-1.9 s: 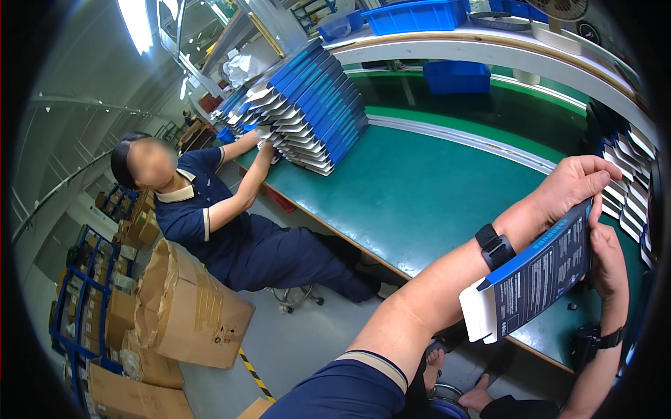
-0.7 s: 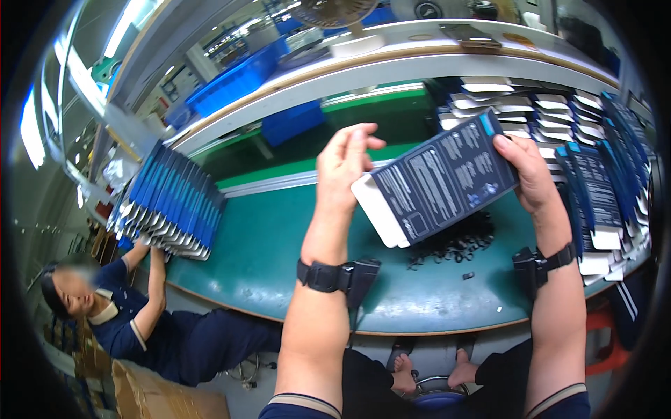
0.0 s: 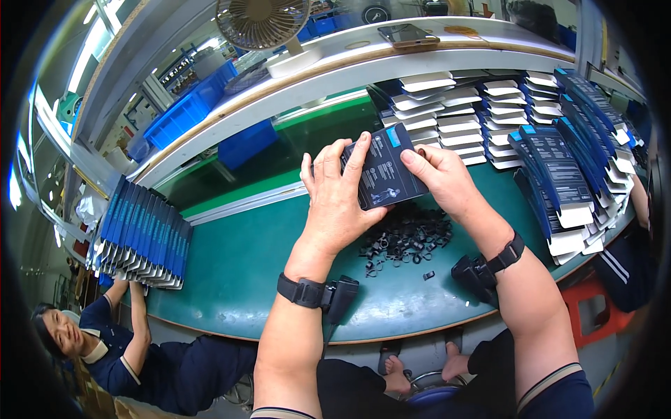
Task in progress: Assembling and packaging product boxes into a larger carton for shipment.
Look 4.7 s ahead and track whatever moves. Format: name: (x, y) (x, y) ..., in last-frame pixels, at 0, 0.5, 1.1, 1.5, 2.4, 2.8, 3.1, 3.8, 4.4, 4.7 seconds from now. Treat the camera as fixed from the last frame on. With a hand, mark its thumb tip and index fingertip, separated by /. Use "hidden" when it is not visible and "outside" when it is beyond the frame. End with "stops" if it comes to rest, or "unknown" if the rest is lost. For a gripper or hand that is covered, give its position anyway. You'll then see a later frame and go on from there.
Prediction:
dark blue product box: (372, 173) (365, 170) (372, 169) (369, 172) (387, 170) (387, 153) (459, 143) (560, 166) stops
left hand: (378, 209)/(365, 136) (371, 203)/(359, 134) (375, 208)/(375, 141) (376, 211)/(390, 154) (363, 176)/(347, 135) (409, 205)/(388, 157) (407, 209)/(408, 179) (392, 196)/(396, 184) (392, 197)/(384, 178) (362, 184)/(358, 168)
right hand: (404, 153)/(396, 163) (407, 147)/(395, 146) (415, 145)/(402, 139) (413, 150)/(405, 132) (420, 143)/(434, 89) (380, 204)/(401, 114) (454, 177)/(463, 111) (454, 163)/(458, 129) (401, 196)/(396, 186) (398, 193)/(390, 185)

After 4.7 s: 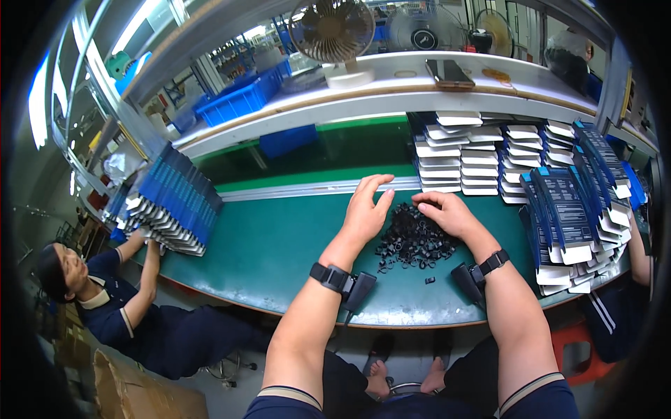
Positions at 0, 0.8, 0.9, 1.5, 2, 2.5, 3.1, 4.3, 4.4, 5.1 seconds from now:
left hand: (392, 193)/(391, 179) outside outside outside outside outside outside outside outside outside
right hand: (420, 207)/(415, 199) (445, 158)/(440, 153) (448, 151)/(441, 146) (412, 80)/(401, 71) (290, 87)/(296, 46) (290, 181)/(281, 159) (300, 205)/(299, 192) (297, 254)/(293, 241) (297, 254)/(293, 242) (291, 267)/(286, 254)

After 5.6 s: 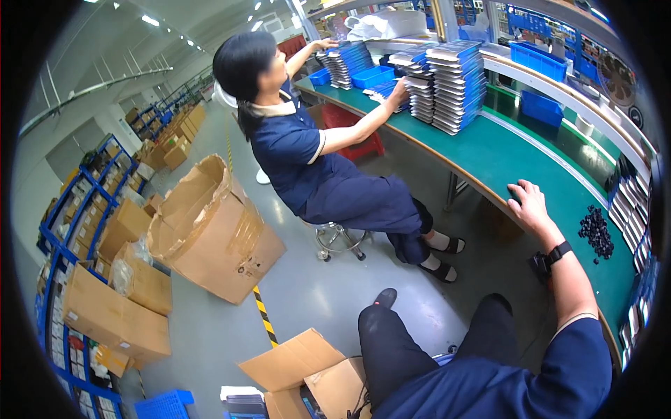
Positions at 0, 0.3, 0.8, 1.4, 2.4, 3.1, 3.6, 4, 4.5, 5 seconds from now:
bundle of flat blue boxes: (244, 404) (284, 337) (484, 167) (513, 152) stops
open cardboard carton: (309, 385) (309, 385) (309, 385) (309, 385) (312, 410) outside (327, 416) outside stops
yellow rubber band: hidden hidden (482, 172) (514, 153) hidden hidden hidden hidden hidden hidden
left hand: outside (262, 362)/(264, 347) (447, 168)/(453, 168) (419, 238)/(415, 230) outside outside outside outside outside outside
right hand: (512, 202)/(512, 187) (507, 217)/(508, 190) (527, 173)/(525, 166) (526, 179)/(529, 166) (528, 172)/(522, 163) (540, 162)/(534, 158) (547, 161)/(540, 156) (548, 160)/(541, 156) (554, 151)/(547, 147) (553, 150)/(546, 145)

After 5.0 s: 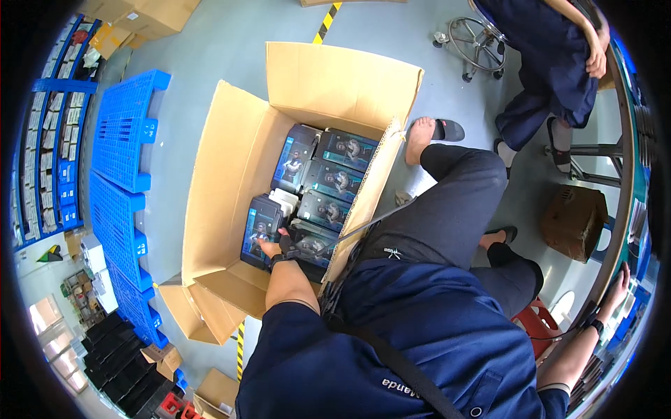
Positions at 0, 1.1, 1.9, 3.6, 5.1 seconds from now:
bundle of flat blue boxes: (262, 230) (273, 275) (640, 266) (634, 283) (623, 268)
yellow rubber band: hidden (246, 166) (646, 222) (599, 327) (606, 314)
left hand: (254, 235)/(262, 226) (240, 200)/(247, 182) unknown
right hand: (622, 272)/(624, 263) (609, 252)/(612, 245) (629, 289)/(636, 268) (602, 332)/(599, 331) (605, 323)/(603, 325)

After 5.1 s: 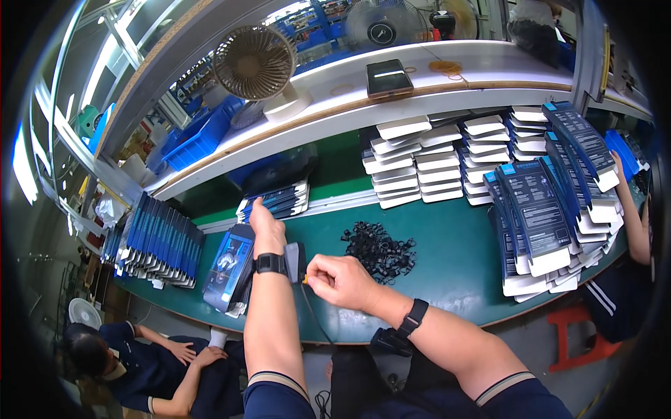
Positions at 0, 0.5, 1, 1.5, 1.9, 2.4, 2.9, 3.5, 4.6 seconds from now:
bundle of flat blue boxes: (231, 269) (231, 269) (231, 269) (231, 269) (231, 269) (239, 259) (235, 266) (274, 271) (281, 308)
yellow rubber band: (305, 281) (301, 271) (413, 149) (441, 65) hidden hidden hidden hidden hidden
yellow rubber band: hidden hidden hidden hidden hidden hidden (233, 279) (270, 276) (277, 309)
left hand: (258, 194)/(262, 195) (302, 280)/(304, 266) (326, 287)/(328, 277) (328, 286)/(332, 279) (330, 284)/(334, 277) (259, 276)/(226, 237) (234, 277)/(223, 241) (260, 249)/(258, 246) (265, 286)/(253, 264)
right hand: (311, 279)/(316, 277) (310, 272)/(314, 267) (416, 132)/(419, 131) (459, 91)/(453, 79) (372, 188)/(363, 184) (338, 227)/(328, 225) (311, 263)/(305, 251) (292, 292)/(297, 262) (296, 306)/(299, 301)

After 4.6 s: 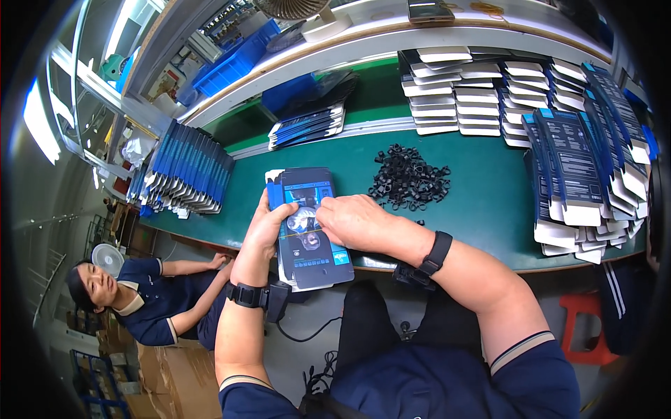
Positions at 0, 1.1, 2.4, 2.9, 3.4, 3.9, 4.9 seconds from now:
bundle of flat blue boxes: (308, 228) (286, 154) (283, 159) stops
yellow rubber band: (304, 233) (337, 254) hidden (480, 153) stops
left hand: (294, 205)/(284, 185) (268, 164)/(247, 192) (309, 196)/(295, 179) (305, 195)/(287, 177) (304, 195)/(291, 179) (304, 196)/(294, 176) (308, 193)/(297, 173)
right hand: (325, 227)/(328, 221) (339, 241)/(340, 239) outside (454, 88)/(448, 80) (411, 154)/(411, 144) (407, 148)/(410, 146) (407, 146)/(413, 141)

